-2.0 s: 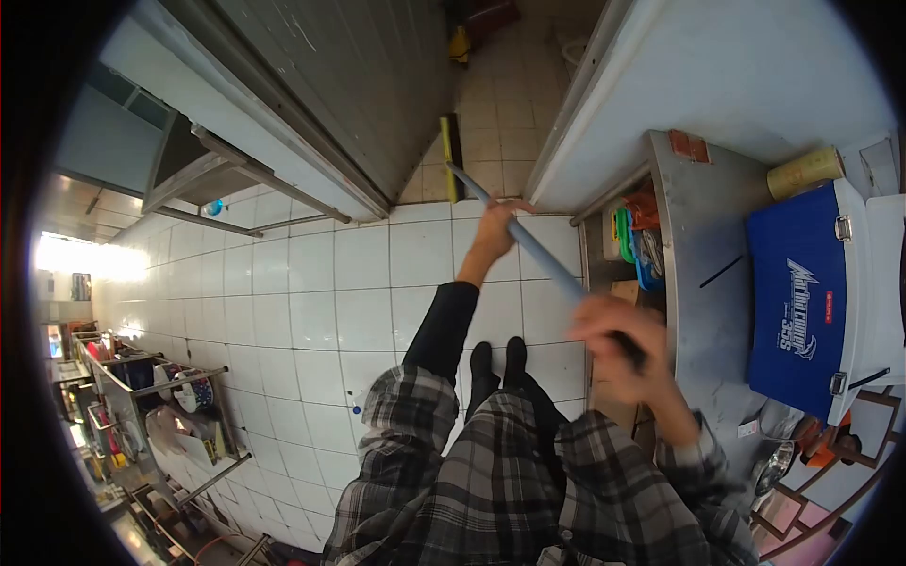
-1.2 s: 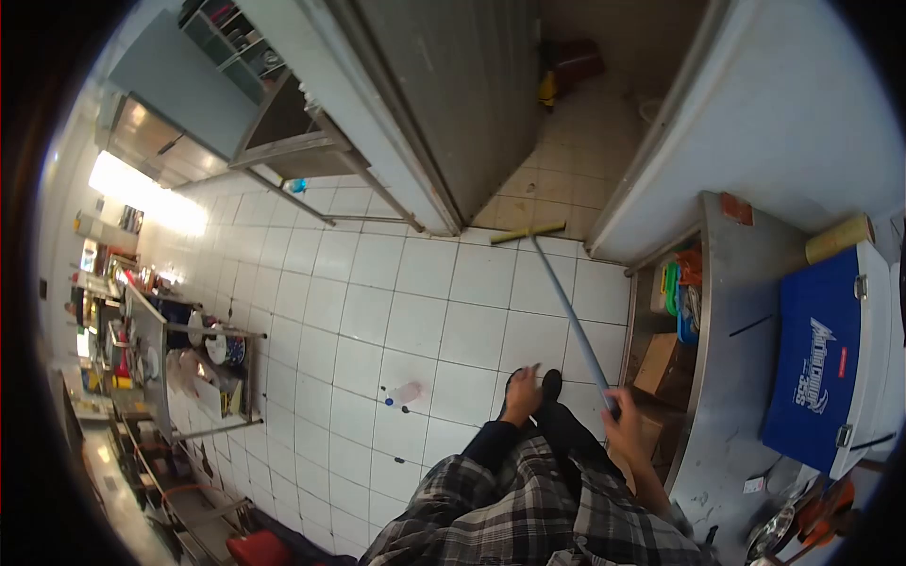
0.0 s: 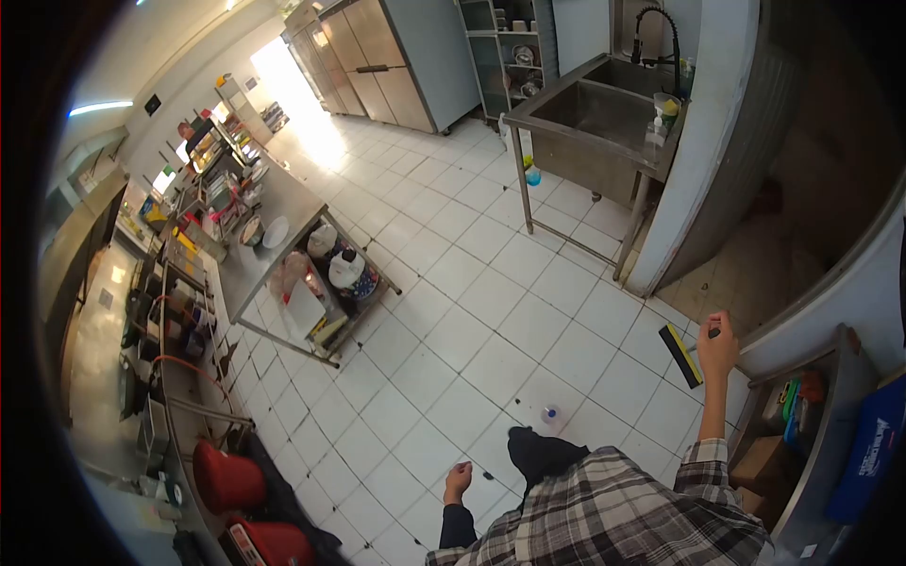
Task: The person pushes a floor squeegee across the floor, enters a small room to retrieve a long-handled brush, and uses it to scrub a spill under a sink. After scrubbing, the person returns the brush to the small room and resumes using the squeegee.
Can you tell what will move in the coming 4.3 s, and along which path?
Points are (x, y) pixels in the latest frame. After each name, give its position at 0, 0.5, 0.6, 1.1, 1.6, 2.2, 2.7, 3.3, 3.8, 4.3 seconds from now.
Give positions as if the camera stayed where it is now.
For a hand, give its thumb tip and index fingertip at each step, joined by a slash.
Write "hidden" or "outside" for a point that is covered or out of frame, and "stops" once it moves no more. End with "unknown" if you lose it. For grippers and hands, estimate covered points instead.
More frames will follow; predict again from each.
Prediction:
yellow floor squeegee with blue-grey handle: (692, 347) (662, 316) (655, 301) (622, 295) (607, 308) (527, 328) (536, 326) (538, 326) (538, 325) (543, 333)
left hand: (465, 458)/(464, 458) (381, 456)/(384, 462) (391, 437)/(392, 443) (407, 225)/(408, 230) (561, 161)/(568, 168) (476, 239)/(483, 242) (468, 237)/(471, 242) (472, 231)/(475, 236) (473, 228)/(476, 233) (477, 237)/(481, 242)
right hand: (707, 319)/(712, 314) (699, 229)/(694, 229) (697, 209)/(692, 208) (664, 225)/(660, 221) (613, 177)/(612, 179) (484, 306)/(497, 316) (493, 331)/(511, 336) (496, 332)/(520, 335) (489, 327)/(520, 330) (526, 309)/(562, 313)

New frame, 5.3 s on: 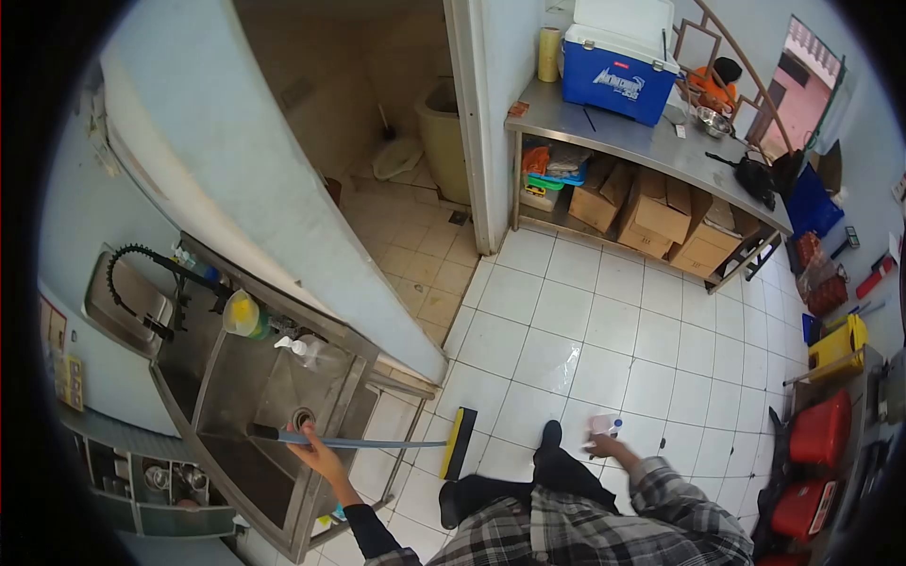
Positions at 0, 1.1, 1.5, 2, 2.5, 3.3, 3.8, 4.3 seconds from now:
yellow floor squeegee with blue-grey handle: (371, 444) (432, 315) stops
grey panelled door: hidden (280, 91) (273, 98) (255, 117) (249, 132) (238, 149) (235, 158) (249, 158)
left hand: (306, 424)/(290, 418) (314, 151)/(287, 167) (316, 136)/(291, 120) (304, 146)/(284, 133) (301, 162)/(280, 146) (294, 180)/(272, 159) (297, 182)/(273, 174) (293, 184)/(274, 167)
right hand: (579, 445)/(584, 437) (510, 52)/(514, 38) (461, 47)/(477, 29) (401, 121)/(393, 109) (411, 147)/(402, 137) (439, 177)/(429, 167) (458, 201)/(450, 192) (458, 194)/(458, 186)

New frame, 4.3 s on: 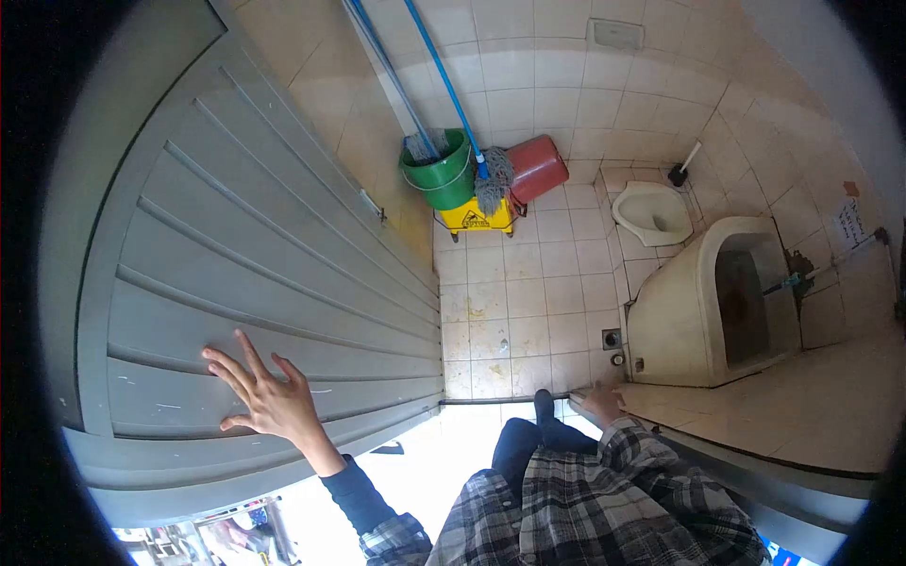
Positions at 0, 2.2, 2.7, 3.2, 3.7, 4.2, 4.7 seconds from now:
pink scrub brush with long silver handle: (391, 82) (391, 82) (379, 82) (329, 84) (526, 289) (605, 341) (553, 369)
grey panelled door: (241, 241) hidden hidden (123, 309) (132, 366) (212, 373) (254, 406)

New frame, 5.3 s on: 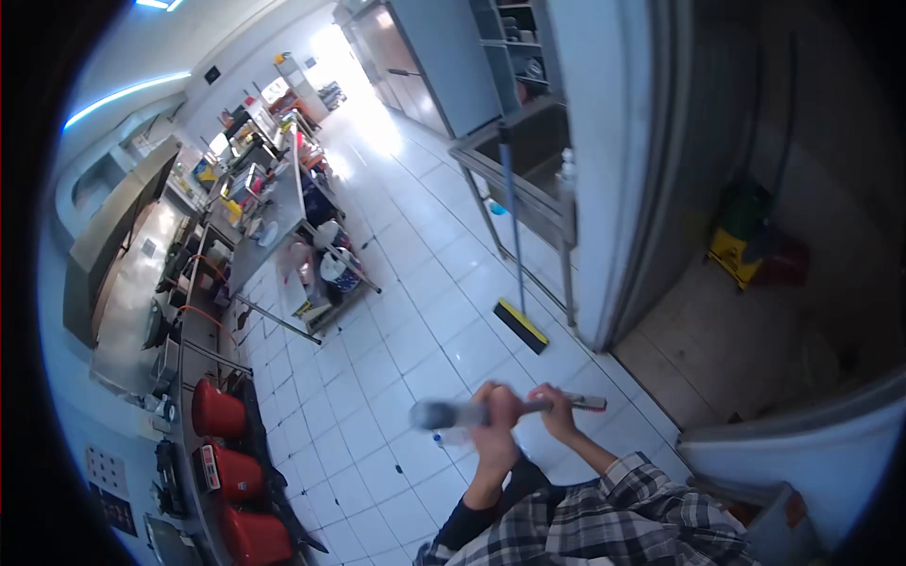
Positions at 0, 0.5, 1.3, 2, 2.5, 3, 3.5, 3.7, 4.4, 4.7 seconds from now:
yellow floor squeegee with blue-grey handle: (515, 233) (515, 233) (502, 210) (497, 198) (479, 200) stops
pink scrub brush with long silver handle: (524, 408) (339, 334) (316, 237) (337, 190) (391, 239) (474, 320) (494, 318) (512, 311) (563, 278) (587, 263)
left hand: (495, 389)/(500, 408) (297, 329)/(307, 349) (267, 233)/(273, 250) (325, 180)/(327, 189) (393, 296)/(396, 293) (437, 342)/(445, 347) (486, 327)/(479, 330) (509, 319)/(502, 317) (561, 289)/(562, 284) (568, 275)/(561, 276)
right hand: (533, 395)/(533, 395) (481, 278)/(492, 252) (457, 132)/(460, 127) (442, 152)/(459, 142) (306, 260)/(340, 242) (407, 347)/(410, 347) (390, 354)/(405, 363) (416, 332)/(428, 342) (518, 298)/(527, 302) (536, 282)/(544, 287)

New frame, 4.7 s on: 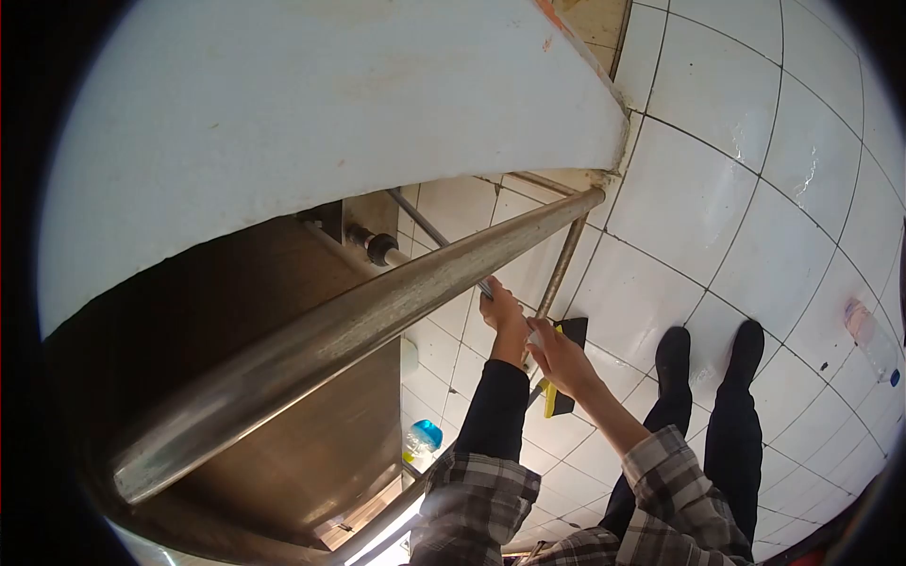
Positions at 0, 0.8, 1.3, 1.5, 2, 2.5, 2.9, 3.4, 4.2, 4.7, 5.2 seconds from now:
pink scrub brush with long silver handle: (442, 241) (448, 221) (425, 255) (435, 254) (439, 219) (421, 216) (406, 219) (426, 222) (459, 235) (509, 324) (457, 299)
left hand: (489, 269)/(499, 282) (463, 223)/(470, 221) (393, 224)/(400, 218) (397, 208)/(404, 216) (448, 196)/(451, 199) (412, 204)/(415, 190) (421, 207)/(400, 196) (434, 191)/(433, 201) (488, 210)/(489, 211) (582, 281)/(581, 284) (501, 241)/(496, 244)
right hand: (532, 344)/(536, 320) (576, 295)/(549, 271) (455, 292)/(441, 297) (482, 306)/(472, 310) (538, 262)/(525, 266) (496, 248)/(491, 256) (449, 244)/(434, 249) (476, 255)/(460, 262) (549, 288)/(535, 293) (639, 449)/(637, 431) (541, 390)/(541, 383)

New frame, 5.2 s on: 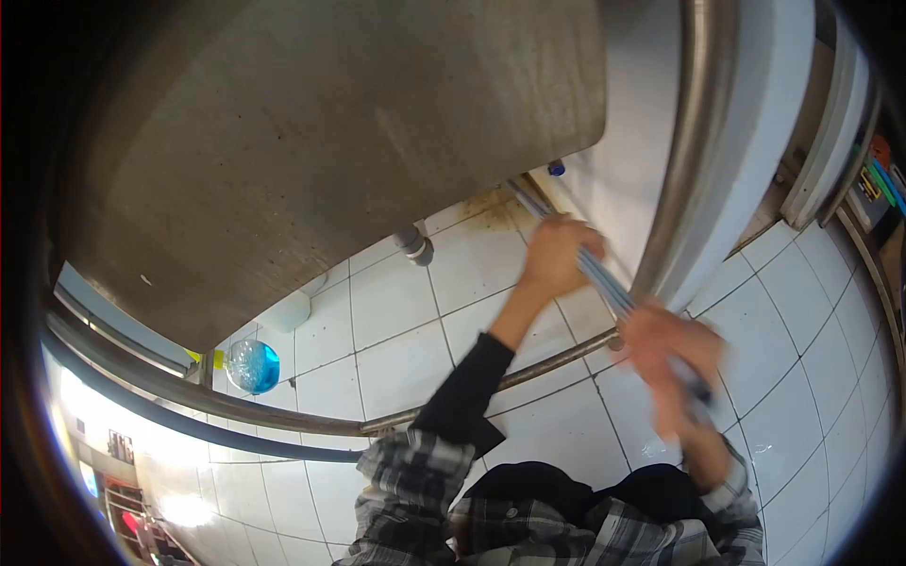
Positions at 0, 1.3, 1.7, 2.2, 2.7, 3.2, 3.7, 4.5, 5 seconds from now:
pink scrub brush with long silver handle: (566, 238) (527, 235) (593, 268) (584, 299) (513, 222) (608, 254) (567, 230) (631, 304) (525, 216)
left hand: (598, 261)/(596, 257) (552, 219)/(548, 225) (717, 317)/(694, 320) (665, 336)/(658, 333) (522, 199)/(515, 194) (668, 273)/(648, 278) (588, 225)/(579, 222) (674, 313)/(658, 317) (530, 214)/(526, 214)
right hand: (646, 358)/(633, 360) (583, 309)/(564, 309) unknown

